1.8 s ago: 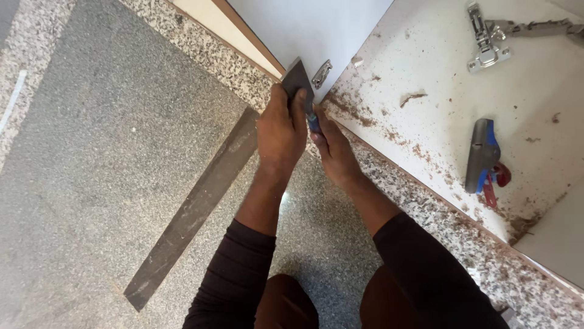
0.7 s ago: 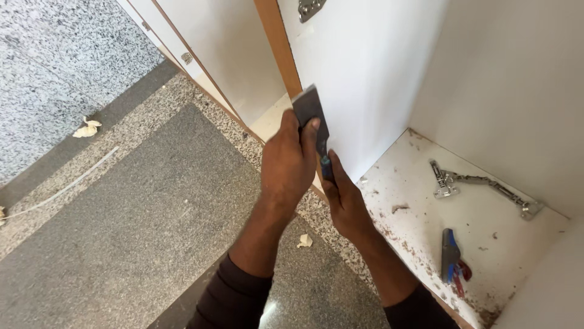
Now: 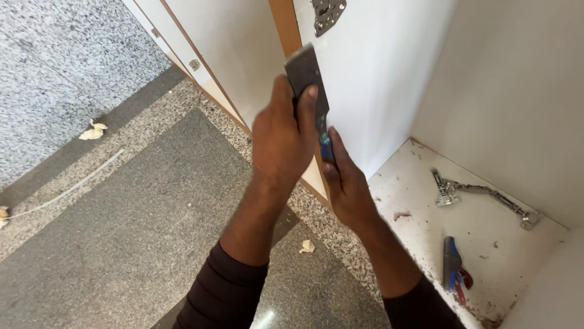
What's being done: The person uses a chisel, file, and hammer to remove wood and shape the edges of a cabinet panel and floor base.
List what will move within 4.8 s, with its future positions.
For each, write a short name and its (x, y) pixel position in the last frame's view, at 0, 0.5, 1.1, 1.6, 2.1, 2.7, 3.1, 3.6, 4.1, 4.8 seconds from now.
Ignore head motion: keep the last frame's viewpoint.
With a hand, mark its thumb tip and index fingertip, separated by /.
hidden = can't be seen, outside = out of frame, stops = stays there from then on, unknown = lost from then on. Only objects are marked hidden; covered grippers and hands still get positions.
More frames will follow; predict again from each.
wide chisel with wooden handle and blue collar: (321, 123) (321, 133) (315, 114) (312, 102) (311, 97) (299, 86) (292, 70) outside outside (236, 94)
left hand: (319, 97)/(305, 98) (310, 86)/(301, 90) (306, 41)/(300, 56) (306, 35)/(299, 55) (299, 15)/(294, 38) (289, 16)/(290, 35) outside/(265, 0) outside outside (229, 45)/(229, 46)
right hand: (327, 170)/(336, 139) (316, 164)/(324, 133) (313, 140)/(317, 111) (314, 137)/(317, 108) (310, 128)/(313, 99) (303, 130)/(305, 101) (299, 117)/(299, 82) (299, 57)/(300, 20) (297, 5)/outside outside

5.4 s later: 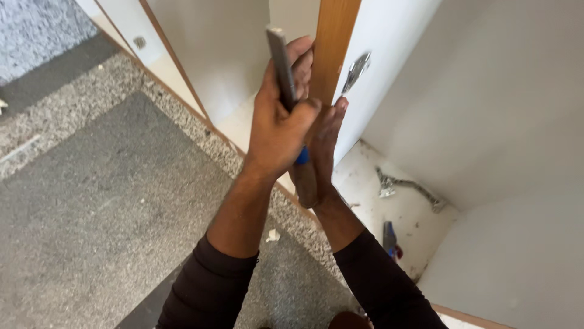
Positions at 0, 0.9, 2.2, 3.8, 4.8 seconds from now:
wide chisel with wooden handle and blue collar: (295, 126) (332, 246) (310, 297) hidden (262, 248)
gray and blue edge trimmer with red lever: (391, 241) (391, 241) (391, 241) (324, 180) (351, 202)
left hand: (306, 105)/(295, 38) (335, 225)/(332, 190) (309, 302)/(300, 275) (272, 246)/(264, 228) (265, 238)/(252, 218)
right hand: (291, 144)/(331, 110) (325, 240)/(297, 224) outside/(429, 324) (320, 202)/(325, 185) outside

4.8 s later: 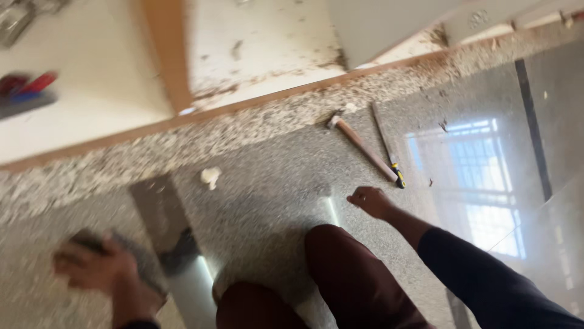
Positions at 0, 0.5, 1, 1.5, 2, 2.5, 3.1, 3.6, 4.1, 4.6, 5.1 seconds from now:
wide chisel with wooden handle and blue collar: (114, 251) (56, 286) (61, 236) (36, 245) (34, 239) (36, 246) (26, 232) stops
claw hammer with wooden handle: (362, 148) (362, 148) (309, 157) (81, 126) outside outside stops
flat file with black and yellow handle: (387, 150) (387, 150) (335, 179) (131, 150) outside (15, 273) (142, 226) (90, 213) outside outside outside
left hand: (102, 236)/(56, 249) (117, 286)/(91, 289) (80, 249)/(47, 239) (57, 257)/(20, 253) (43, 262)/(18, 274) (45, 260)/(6, 254) (150, 198)/(158, 193) (121, 195)/(105, 189) (22, 213)/outside (18, 201)/(2, 177) (12, 187)/(11, 159)
right hand: (346, 196)/(354, 196) (350, 175)/(362, 153) (328, 191)/(331, 168) (161, 172)/(153, 134) outside (79, 257)/(85, 245) (197, 156)/(191, 127) (213, 144)/(206, 110) (37, 169)/outside (56, 160)/(24, 128) (50, 159)/(23, 123)

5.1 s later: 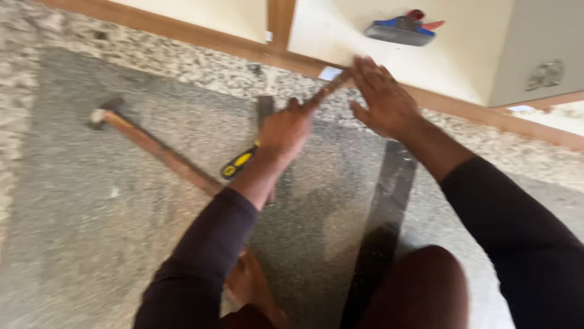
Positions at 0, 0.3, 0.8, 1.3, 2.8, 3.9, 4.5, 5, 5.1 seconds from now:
flat file with black and yellow handle: (292, 119) (290, 118) (279, 109) (285, 97) (279, 101) (284, 113) (284, 99) (286, 118) (277, 97)
left hand: (307, 108)/(322, 86) (309, 105)/(322, 82) (304, 100)/(317, 79) (299, 93)/(316, 65) (281, 105)/(299, 83) (290, 105)/(296, 81) (290, 109)/(295, 81) (293, 102)/(299, 76) (290, 106)/(296, 78)
right hand: (348, 102)/(352, 62) (346, 98)/(349, 59) (337, 96)/(341, 57) (330, 92)/(337, 45) (330, 106)/(333, 45) (328, 102)/(328, 34) (323, 94)/(322, 32) (315, 97)/(321, 28) (315, 94)/(320, 30)

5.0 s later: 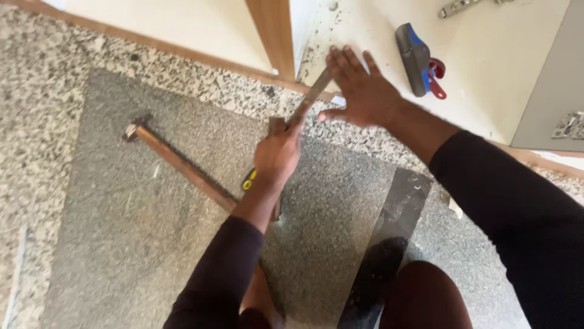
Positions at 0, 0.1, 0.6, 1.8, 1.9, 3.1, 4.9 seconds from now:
flat file with black and yellow handle: (292, 123) (286, 104) (300, 110) (527, 186) (532, 185) (563, 151) outside
left hand: (300, 109)/(306, 86) (297, 113)/(303, 87) (297, 106)/(306, 80) (561, 97)/(558, 52) (562, 95)/(559, 49) (576, 64)/(565, 17) outside
right hand: (319, 105)/(328, 41) (320, 102)/(328, 43) (318, 99)/(327, 37) (490, 199)/(498, 177) (492, 198)/(501, 176) (515, 162)/(517, 138) (543, 177)/(554, 157)

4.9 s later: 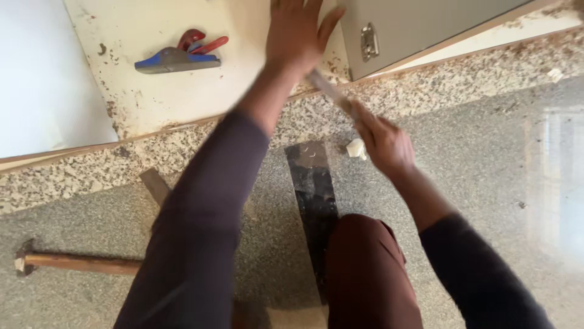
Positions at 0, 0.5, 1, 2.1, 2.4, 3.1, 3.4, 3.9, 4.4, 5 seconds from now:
wide chisel with wooden handle and blue collar: (161, 192) (161, 192) (192, 248) (270, 158) (271, 157) (276, 156) (277, 152) (271, 152) (272, 155) (278, 143)
flat file with black and yellow handle: (354, 113) (387, 208) hidden (385, 190) stops
left hand: (330, 35)/(314, 3) (194, 225)/(176, 222) (211, 244)/(193, 234) (274, 187)/(274, 158) (280, 180)/(280, 152) (280, 179)/(281, 151) (281, 179)/(281, 149) (274, 179)/(278, 150) (279, 178)/(281, 147) (280, 174)/(285, 141)
right hand: (359, 128)/(355, 109) (394, 226)/(401, 211) (305, 150)/(317, 113) (299, 127)/(290, 140) (297, 123)/(291, 134) (299, 116)/(294, 126) (300, 112)/(297, 125) (300, 113)/(297, 126) (304, 109)/(299, 119) (308, 103)/(302, 116)

